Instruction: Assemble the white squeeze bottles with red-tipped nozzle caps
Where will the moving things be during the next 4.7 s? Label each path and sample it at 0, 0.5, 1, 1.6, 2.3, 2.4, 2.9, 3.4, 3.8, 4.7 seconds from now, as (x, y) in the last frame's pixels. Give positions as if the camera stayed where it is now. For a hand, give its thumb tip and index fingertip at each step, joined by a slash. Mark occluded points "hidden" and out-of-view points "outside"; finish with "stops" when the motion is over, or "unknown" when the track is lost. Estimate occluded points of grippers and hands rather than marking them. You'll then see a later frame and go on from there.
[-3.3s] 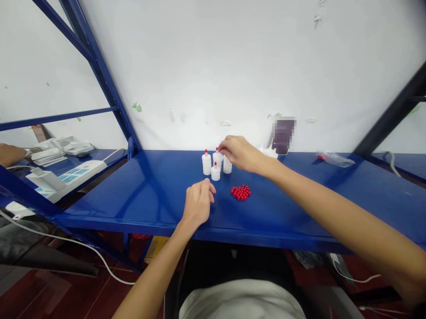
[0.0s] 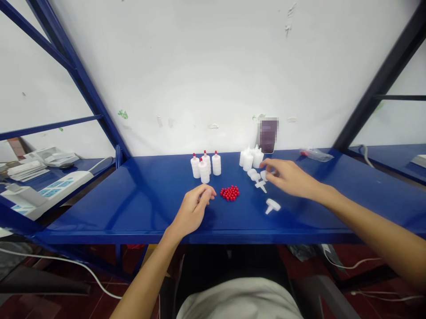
stack of white nozzle caps: (255, 175) (255, 178) (267, 181) (246, 188) (232, 206) (233, 208) (233, 208) (230, 209) (220, 206) (210, 187)
white nozzle cap: (273, 206) (273, 206) (279, 195) (255, 192) (242, 208) (242, 211) hidden hidden hidden hidden
left hand: (211, 190)/(216, 198) (258, 188)/(260, 176) (266, 184)/(265, 182) (245, 195)/(237, 193) (228, 212)/(234, 197) (229, 213)/(235, 200) (228, 212)/(229, 204) (223, 202)/(224, 190) (210, 191)/(217, 188) (209, 187)/(215, 192)
right hand: (268, 174)/(259, 172) (272, 211)/(286, 214) (273, 198)/(281, 196) (251, 192)/(248, 180) (237, 209)/(232, 196) (238, 213)/(232, 201) (235, 214)/(228, 200) (225, 218)/(222, 206) (220, 213)/(216, 200) (214, 192)/(206, 180)

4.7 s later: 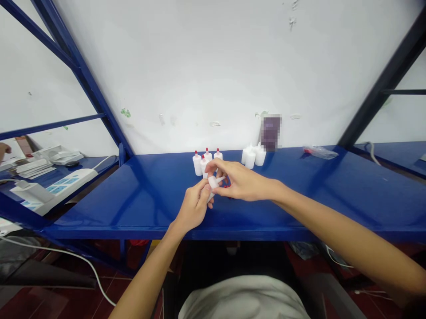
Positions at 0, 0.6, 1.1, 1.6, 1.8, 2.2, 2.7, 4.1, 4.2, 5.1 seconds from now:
stack of white nozzle caps: (212, 183) (212, 197) (212, 194) (218, 201) (217, 202) (217, 198) (208, 198) (206, 195) stops
white nozzle cap with red tip: hidden hidden hidden hidden hidden (220, 194) (216, 196) (209, 191) (207, 194) hidden
left hand: (211, 184)/(217, 189) (211, 185)/(210, 206) (211, 186)/(216, 192) (227, 201)/(226, 204) (227, 203)/(226, 203) (217, 192)/(220, 202) (218, 191)/(212, 207) (204, 183)/(209, 201) (204, 186)/(209, 201) (207, 192)/(203, 206)
right hand: (217, 189)/(209, 177) (233, 178)/(247, 180) (239, 187)/(229, 183) (239, 180)/(236, 181) (236, 179)/(232, 178) (226, 195)/(224, 190) (222, 200)/(217, 195) (217, 193)/(211, 188) (215, 196)/(209, 190) (208, 198)/(206, 197)

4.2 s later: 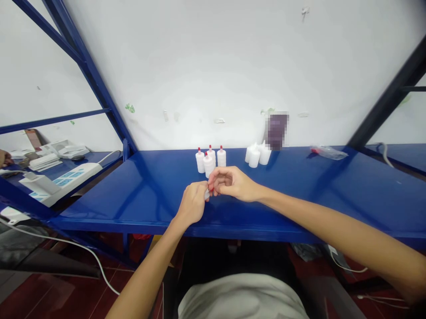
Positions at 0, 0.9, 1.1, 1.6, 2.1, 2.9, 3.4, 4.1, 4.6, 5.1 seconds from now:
stack of white nozzle caps: (207, 193) (206, 194) (206, 194) (204, 191) (203, 192) (207, 191) (206, 193) (203, 196) (201, 187) (205, 192)
white nozzle cap with red tip: (209, 191) hidden hidden (221, 173) stops
white nozzle cap with red tip: hidden hidden (207, 190) (217, 163) (221, 169) stops
white nozzle cap with red tip: hidden hidden hidden hidden hidden hidden hidden (207, 193) (220, 158) (221, 166)
left hand: (206, 182)/(211, 198) (209, 189)/(205, 203) (205, 182)/(206, 199) (202, 181)/(208, 183) (198, 178)/(204, 192) (203, 179)/(208, 193) (207, 181)/(211, 198) (213, 192)/(206, 207) (209, 180)/(212, 188) (205, 174)/(207, 192)
right hand: (217, 193)/(211, 186) (210, 195)/(208, 194) (210, 186)/(212, 188) (220, 164)/(220, 162) (227, 169)/(226, 171) (244, 190)/(242, 188) (219, 183)/(219, 181) (212, 200)/(208, 200) (227, 160)/(224, 162) (224, 162)/(222, 163)

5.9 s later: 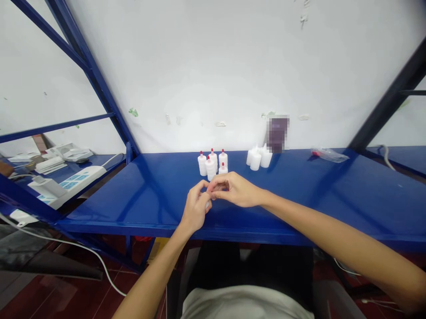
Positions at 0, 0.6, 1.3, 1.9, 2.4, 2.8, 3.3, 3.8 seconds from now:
stack of white nozzle caps: (208, 203) (204, 199) (207, 196) (206, 202) (206, 208) (202, 188) (222, 162) (223, 161)
white nozzle cap with red tip: (208, 196) (221, 160) (222, 163) stops
left hand: (212, 191)/(211, 196) (205, 185)/(207, 183) (206, 181)/(215, 196) (214, 196)/(210, 214) (211, 193)/(212, 215) (200, 187)/(211, 185) (210, 188)/(213, 201) (219, 199)/(221, 208)
right hand: (210, 196)/(207, 197) (224, 159)/(220, 160) (220, 174)/(214, 172) (214, 199)/(204, 198) (208, 200)/(199, 186) (208, 182)/(206, 176) (221, 154)/(222, 155) (252, 154)/(254, 154)

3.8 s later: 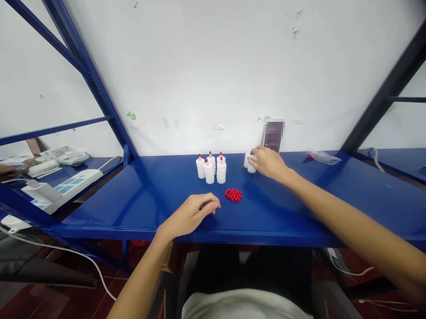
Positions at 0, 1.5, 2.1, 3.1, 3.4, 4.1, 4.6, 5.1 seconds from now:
stack of white nozzle caps: (252, 164) (211, 189) (212, 194) (211, 198) (207, 198) (202, 195) (207, 195) (208, 193)
left hand: (218, 202)/(220, 211) (212, 188)/(213, 180) (213, 193)/(219, 196) (212, 198)/(217, 201) (207, 195)/(210, 204) (211, 188)/(208, 202) (205, 191)/(211, 200) (207, 188)/(211, 196)
right hand: (250, 157)/(252, 157) (222, 175)/(222, 180) (242, 191)/(234, 188) (232, 183)/(231, 183) (215, 198)/(214, 196) (216, 194)/(215, 194) (213, 192)/(210, 193) (213, 192)/(212, 190)

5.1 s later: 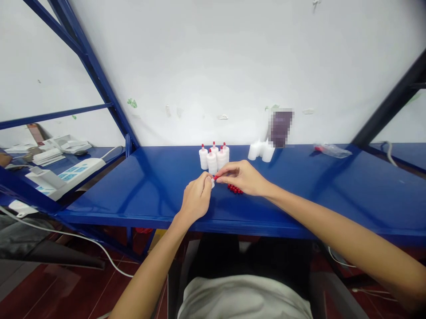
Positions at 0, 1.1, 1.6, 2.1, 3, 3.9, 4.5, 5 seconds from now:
stack of white nozzle caps: (211, 183) hidden (204, 188) hidden hidden (206, 189) (206, 188) hidden
white nozzle cap with red tip: (213, 181) (223, 176) stops
left hand: (210, 178)/(215, 187) (210, 176)/(213, 192) (214, 180)/(212, 197) unknown
right hand: (217, 182)/(215, 180) (222, 167)/(219, 168) (214, 186)/(209, 179) (215, 183)/(212, 176) (215, 185)/(215, 186) (212, 194)/(210, 193) (227, 161)/(224, 159) (259, 142)/(259, 137)

